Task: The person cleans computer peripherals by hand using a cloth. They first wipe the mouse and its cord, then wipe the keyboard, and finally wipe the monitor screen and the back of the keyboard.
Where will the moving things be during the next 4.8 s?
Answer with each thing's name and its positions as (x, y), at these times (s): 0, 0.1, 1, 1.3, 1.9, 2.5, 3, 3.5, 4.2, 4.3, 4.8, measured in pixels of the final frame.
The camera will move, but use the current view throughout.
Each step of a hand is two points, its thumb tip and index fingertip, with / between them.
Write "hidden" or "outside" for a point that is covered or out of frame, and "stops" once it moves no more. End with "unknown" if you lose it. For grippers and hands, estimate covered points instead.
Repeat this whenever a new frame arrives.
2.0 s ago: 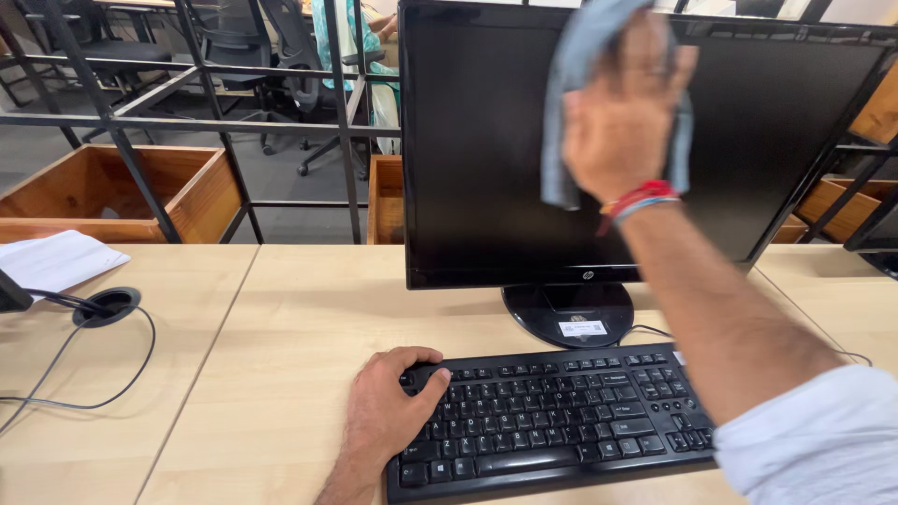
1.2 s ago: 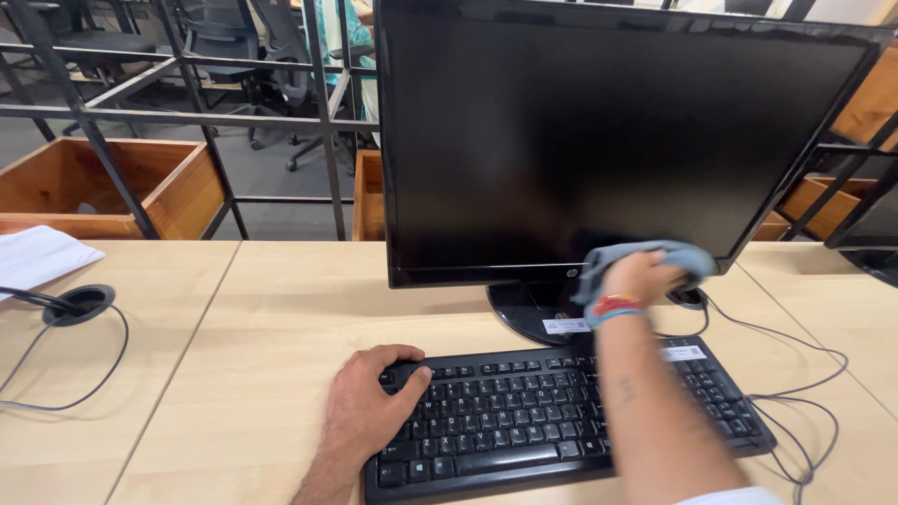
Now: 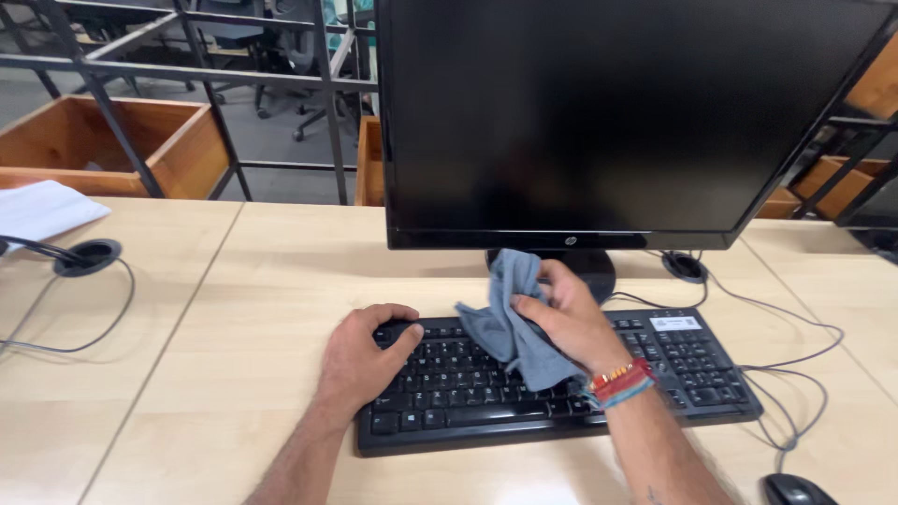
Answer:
blue-grey cleaning cloth: (516, 320) (522, 322) (517, 352) (476, 354) (478, 349) (539, 322) (485, 339) (493, 330) (507, 331) (497, 335) (545, 318)
left hand: (414, 331)/(408, 317) (409, 326)/(406, 315) (381, 305)/(392, 308) (390, 309)/(394, 311) stops
right hand: (511, 295)/(507, 273) (514, 302)/(515, 279) (515, 361)/(506, 327) (471, 376)/(469, 345) (475, 373)/(471, 341) (537, 333)/(539, 307) (488, 370)/(481, 332) (499, 357)/(492, 327) (507, 348)/(501, 322) (498, 358)/(492, 328) (547, 326)/(543, 309)

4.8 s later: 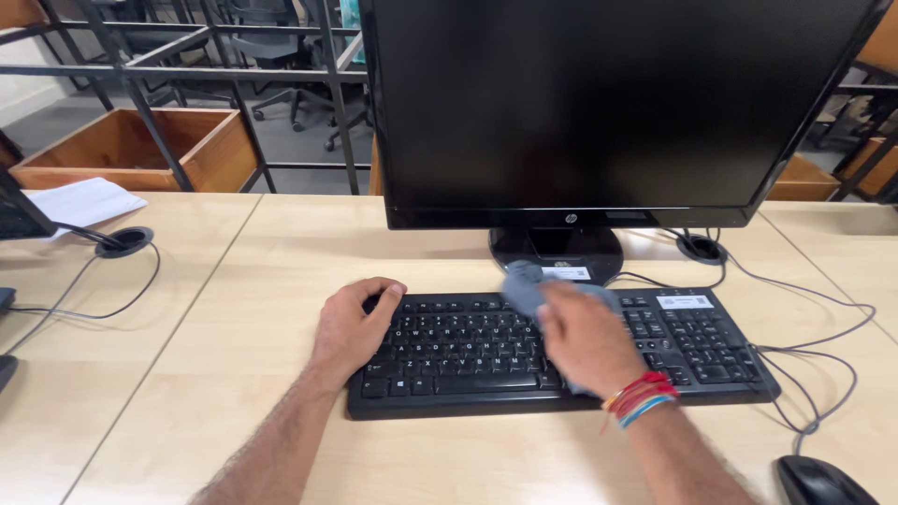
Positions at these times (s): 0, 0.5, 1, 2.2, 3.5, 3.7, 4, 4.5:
blue-grey cleaning cloth: (547, 297) (609, 286) (656, 283) (462, 343) (537, 306) (617, 294) (528, 308) (646, 293)
right hand: (548, 305)/(547, 289) (604, 291)/(606, 283) (656, 293)/(657, 289) (466, 379)/(457, 344) (553, 330)/(547, 310) (625, 306)/(624, 289) (538, 333)/(528, 305) (657, 308)/(654, 284)

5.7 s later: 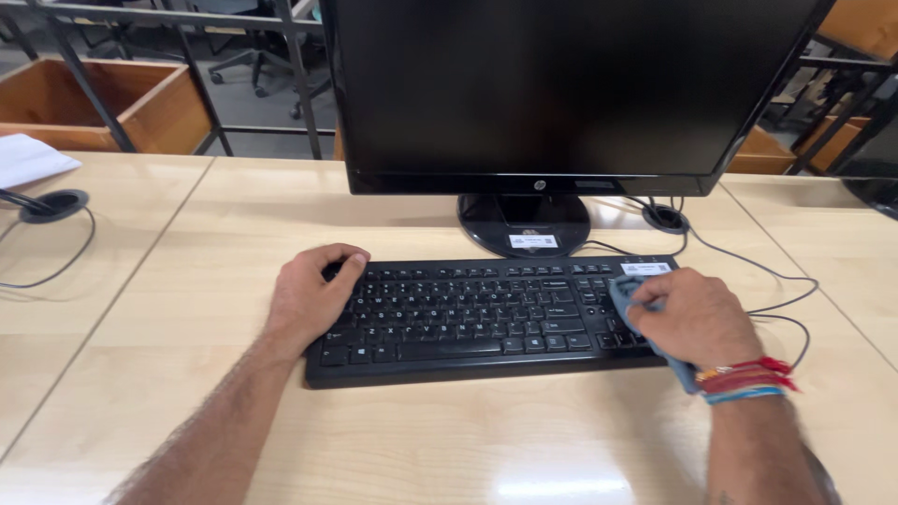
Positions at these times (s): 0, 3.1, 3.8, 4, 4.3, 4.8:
blue-grey cleaning cloth: (636, 302) (597, 291) (531, 292) (581, 282) (509, 299) (480, 278)
right hand: (633, 319)/(640, 307) (595, 305)/(596, 295) (539, 309)/(536, 269) (582, 294)/(592, 270) (534, 306)/(523, 286) (498, 282)/(490, 271)

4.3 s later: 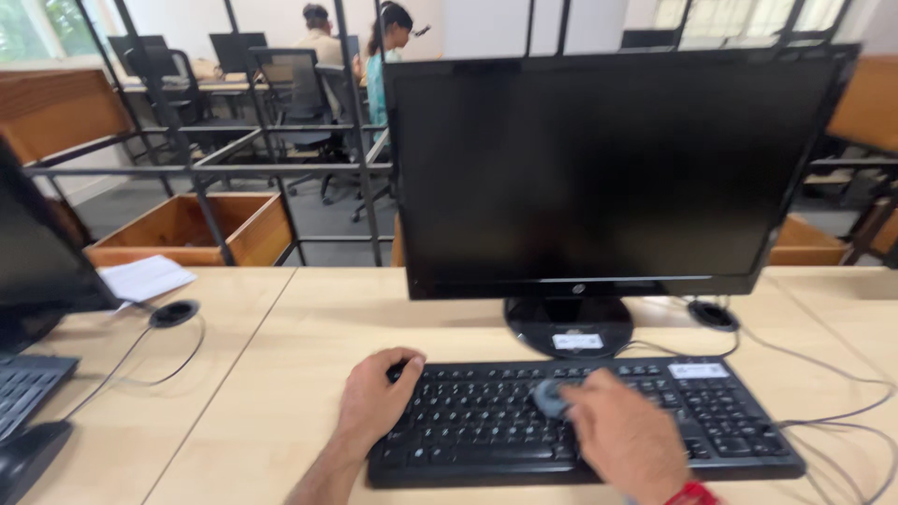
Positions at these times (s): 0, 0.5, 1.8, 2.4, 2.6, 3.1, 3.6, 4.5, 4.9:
blue-grey cleaning cloth: (554, 400) (525, 378) (602, 356) (572, 369) (612, 359) (596, 388) (546, 421) (618, 378) (544, 418)
right hand: (580, 407)/(567, 386) (543, 383)/(535, 371) (616, 362)/(613, 354) (594, 375)/(588, 367) (625, 364)/(622, 364) (613, 395)/(610, 378) (560, 428)/(548, 408) (623, 389)/(624, 377) (559, 425)/(548, 403)

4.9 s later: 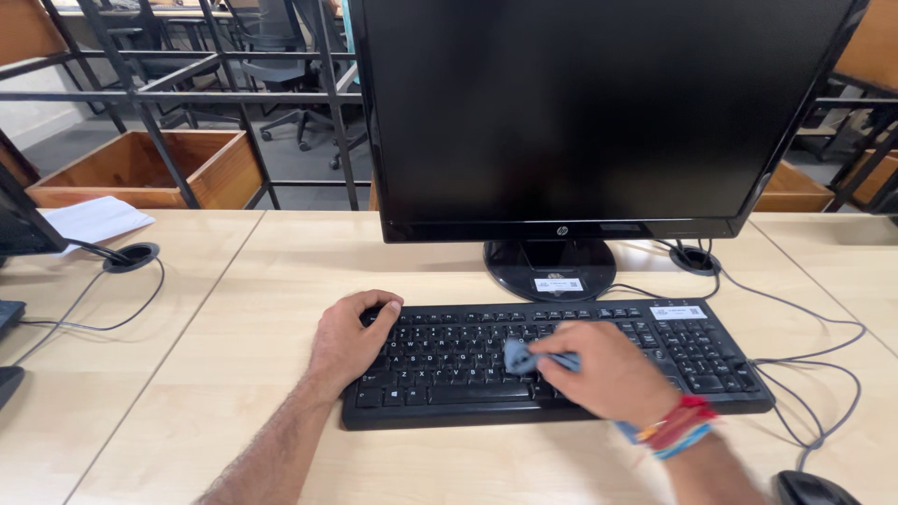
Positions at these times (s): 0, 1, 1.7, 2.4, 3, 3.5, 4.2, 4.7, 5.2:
blue-grey cleaning cloth: (528, 359) (607, 312) (575, 315) (516, 334) (497, 334) (616, 297) (630, 303) (528, 339) (502, 346)
right hand: (543, 365)/(532, 345) (607, 319)/(617, 310) (584, 325)/(589, 311) (538, 344)/(533, 325) (514, 348)/(510, 332) (629, 304)/(629, 304) (634, 310)/(637, 305) (545, 352)/(540, 329) (515, 364)/(513, 346)

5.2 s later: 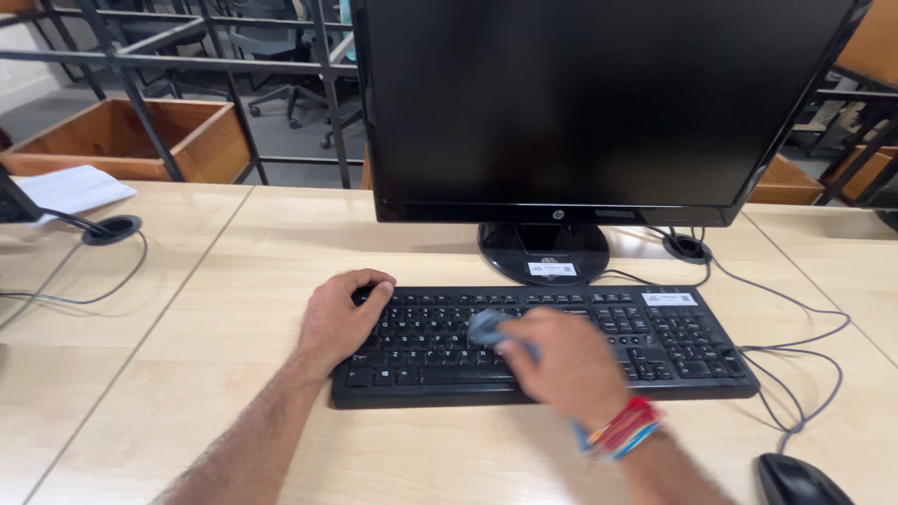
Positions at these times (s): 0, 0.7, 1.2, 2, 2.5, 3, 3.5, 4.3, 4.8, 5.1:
blue-grey cleaning cloth: (492, 330) (595, 297) (562, 301) (508, 330) (465, 345) (559, 298) (538, 321) (534, 321) (444, 358) (531, 313)
right hand: (505, 348)/(503, 331) (599, 307)/(605, 298) (573, 314)/(574, 303) (526, 347)/(522, 329) (487, 360)/(483, 351) (567, 312)/(572, 310) (552, 334)/(552, 322) (547, 333)/(547, 319) (461, 371)/(458, 362) (543, 328)/(547, 322)

